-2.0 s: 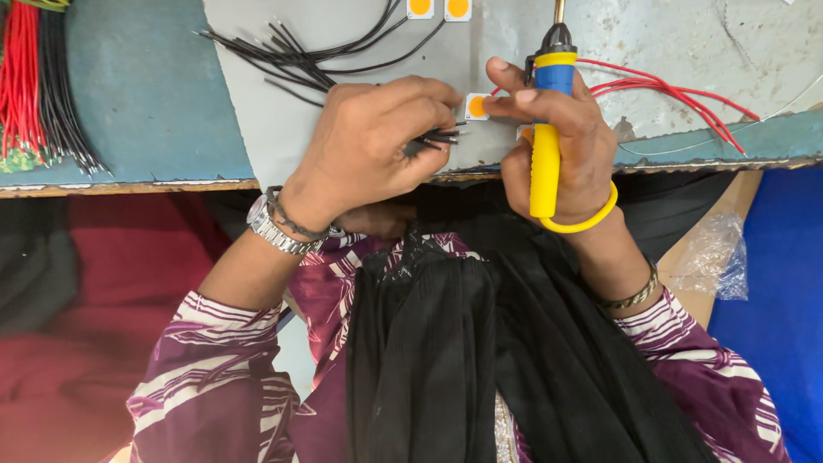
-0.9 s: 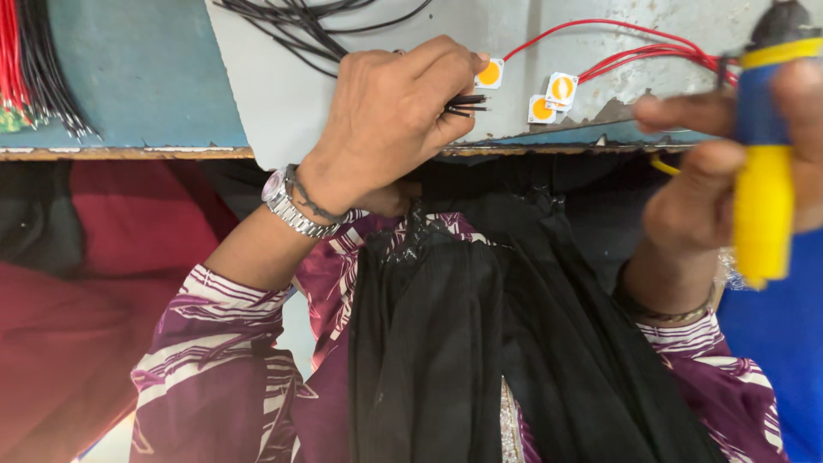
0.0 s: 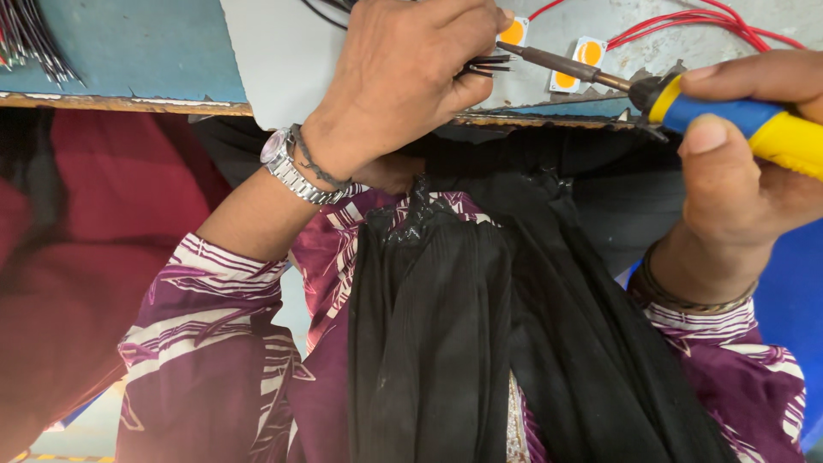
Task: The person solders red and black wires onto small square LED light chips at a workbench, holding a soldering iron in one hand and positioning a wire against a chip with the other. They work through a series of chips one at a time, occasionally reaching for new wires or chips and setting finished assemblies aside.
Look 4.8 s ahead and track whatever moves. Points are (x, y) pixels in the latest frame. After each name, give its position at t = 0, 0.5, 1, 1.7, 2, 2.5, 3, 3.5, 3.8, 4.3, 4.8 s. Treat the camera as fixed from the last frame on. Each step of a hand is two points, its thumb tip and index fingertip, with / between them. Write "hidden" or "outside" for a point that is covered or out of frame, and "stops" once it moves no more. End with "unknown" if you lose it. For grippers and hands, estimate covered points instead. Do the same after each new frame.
yellow and blue soldering iron: (705, 113) (718, 118) (696, 116) (744, 102) (710, 20) (639, 6) (653, 22) (664, 17) (661, 23) (781, 40) outside
small bunch of black wires: (399, 36) (403, 36) (401, 35) (401, 36) (388, 28) (401, 33) (414, 37) (401, 28) (420, 15) (444, 36) (458, 38)
square LED chip with red lead: (564, 78) (564, 78) (564, 78) (564, 78) (564, 78) (549, 47) (533, 34) (528, 46) (526, 47) (532, 50) (542, 46)
square LED chip with red lead: (590, 53) (590, 53) (590, 53) (590, 53) (590, 53) (574, 47) (557, 34) (555, 47) stops
left hand: (466, 71)/(480, 38) (461, 66)/(484, 36) (461, 68)/(477, 41) (458, 67)/(476, 43) (470, 57)/(475, 29) outside (482, 58)/(488, 39) (478, 65)/(480, 49) (479, 63)/(481, 49) (477, 61)/(503, 45) (486, 57)/(512, 45)
right hand: (708, 126)/(710, 94) (723, 118)/(724, 85) (728, 111)/(724, 77) (778, 101)/(768, 66) (645, 78)/(704, 33) (555, 68)/(629, 2) (565, 73)/outside (564, 54)/(661, 11) (566, 63)/(654, 16) (739, 98)/(772, 46) outside

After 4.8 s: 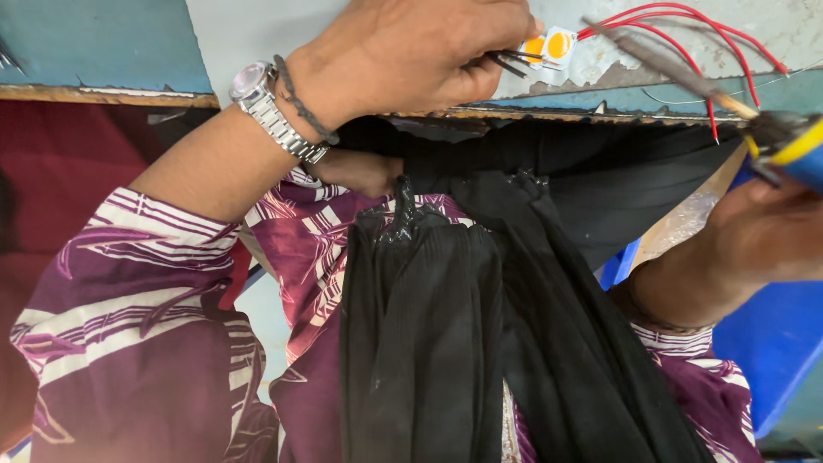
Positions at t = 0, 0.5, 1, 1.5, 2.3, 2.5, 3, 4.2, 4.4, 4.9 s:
yellow and blue soldering iron: (804, 154) (729, 143) (696, 150) (750, 143) (699, 145) (699, 140) (795, 142) outside outside outside
small bunch of black wires: (450, 36) (453, 39) (451, 37) (452, 34) (446, 30) (444, 27) (439, 17) outside (380, 26) (369, 38)
square LED chip with red lead: (558, 45) (558, 45) (558, 45) (558, 45) (558, 45) (558, 45) (558, 45) (559, 30) stops
left hand: (478, 55)/(505, 44) (490, 57)/(511, 44) (488, 71)/(512, 45) (481, 68)/(509, 41) (484, 74)/(513, 43) (484, 75)/(511, 44) (488, 74)/(509, 36) outside (457, 34)/(455, 4) (459, 71)/(459, 48)
right hand: outside/(805, 142) (757, 147)/(745, 124) (732, 160)/(722, 134) (791, 164)/(771, 138) (723, 146)/(716, 123) (719, 151)/(715, 123) outside/(803, 141) (513, 59)/outside (506, 65)/outside (810, 194)/outside

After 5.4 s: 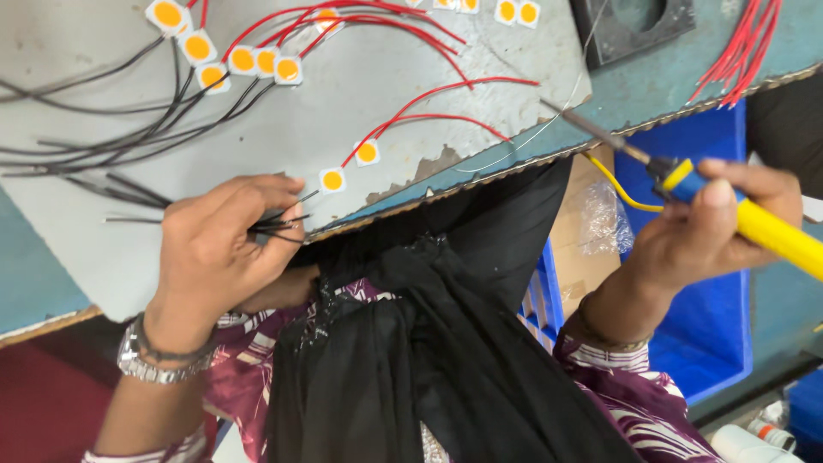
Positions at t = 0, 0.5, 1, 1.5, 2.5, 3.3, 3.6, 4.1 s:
yellow and blue soldering iron: (697, 188) (689, 136) (690, 110) (691, 118) (738, 101) (730, 100) (718, 95) (683, 92)
right hand: (722, 189)/(726, 179) (700, 120)/(708, 118) (703, 94)/(709, 91) (702, 101)/(709, 103) (777, 90)/(745, 85) (774, 89)/(734, 90) (760, 83)/(717, 99) (716, 96)/(677, 97)

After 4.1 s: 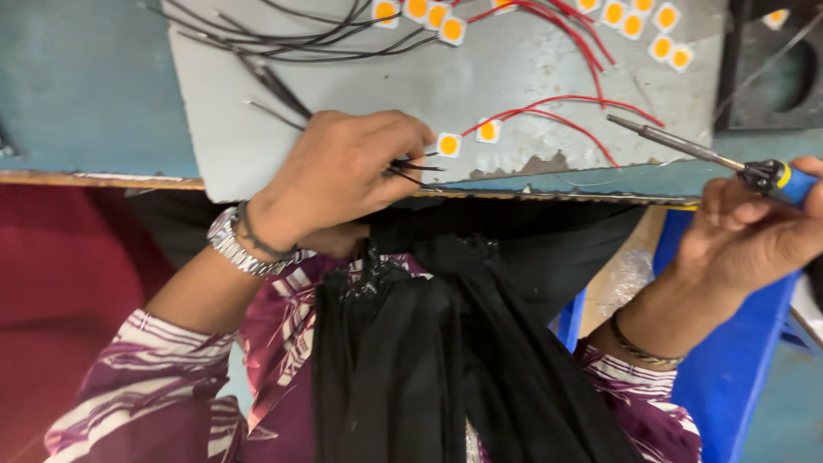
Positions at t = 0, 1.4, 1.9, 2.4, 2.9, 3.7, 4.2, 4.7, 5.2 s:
yellow and blue soldering iron: (793, 185) (586, 215) (601, 229) (586, 224) (598, 232) (587, 231) (597, 232) (587, 230) (607, 234)
left hand: (420, 172)/(420, 147) (416, 189)/(417, 156) (417, 185)/(420, 156) (419, 181)/(418, 160) (421, 183)/(419, 163) (420, 174)/(420, 160) (423, 181)/(423, 160) stops
right hand: outside/(785, 188) (583, 214)/(598, 195) (586, 226)/(600, 204) (575, 221)/(592, 203) (587, 227)/(601, 205) (576, 228)/(591, 209) (590, 228)/(605, 209) (574, 228)/(590, 209) (592, 231)/(606, 209)

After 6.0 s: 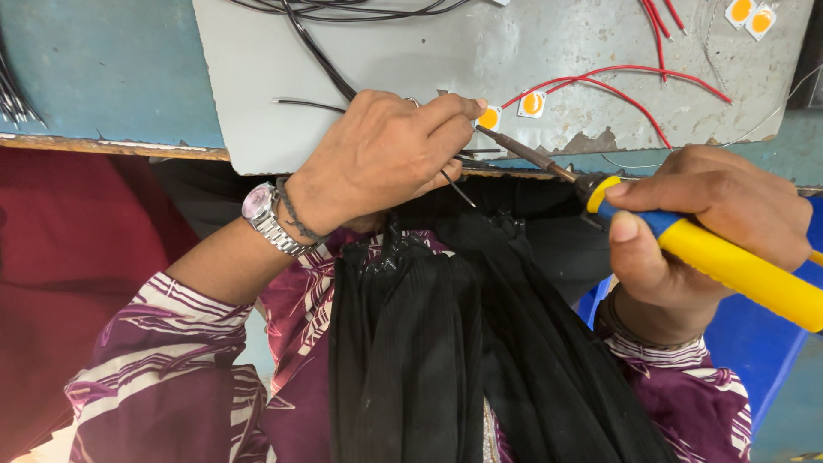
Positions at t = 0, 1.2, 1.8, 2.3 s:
yellow and blue soldering iron: (630, 210) (651, 251) (759, 277) (661, 202)
left hand: (451, 158)/(453, 126) (441, 157)/(432, 147) (450, 159)/(444, 140) (456, 147)/(454, 124)
right hand: (613, 205)/(635, 189) (612, 252)/(650, 244) (761, 300)/(798, 261) (664, 207)/(675, 176)

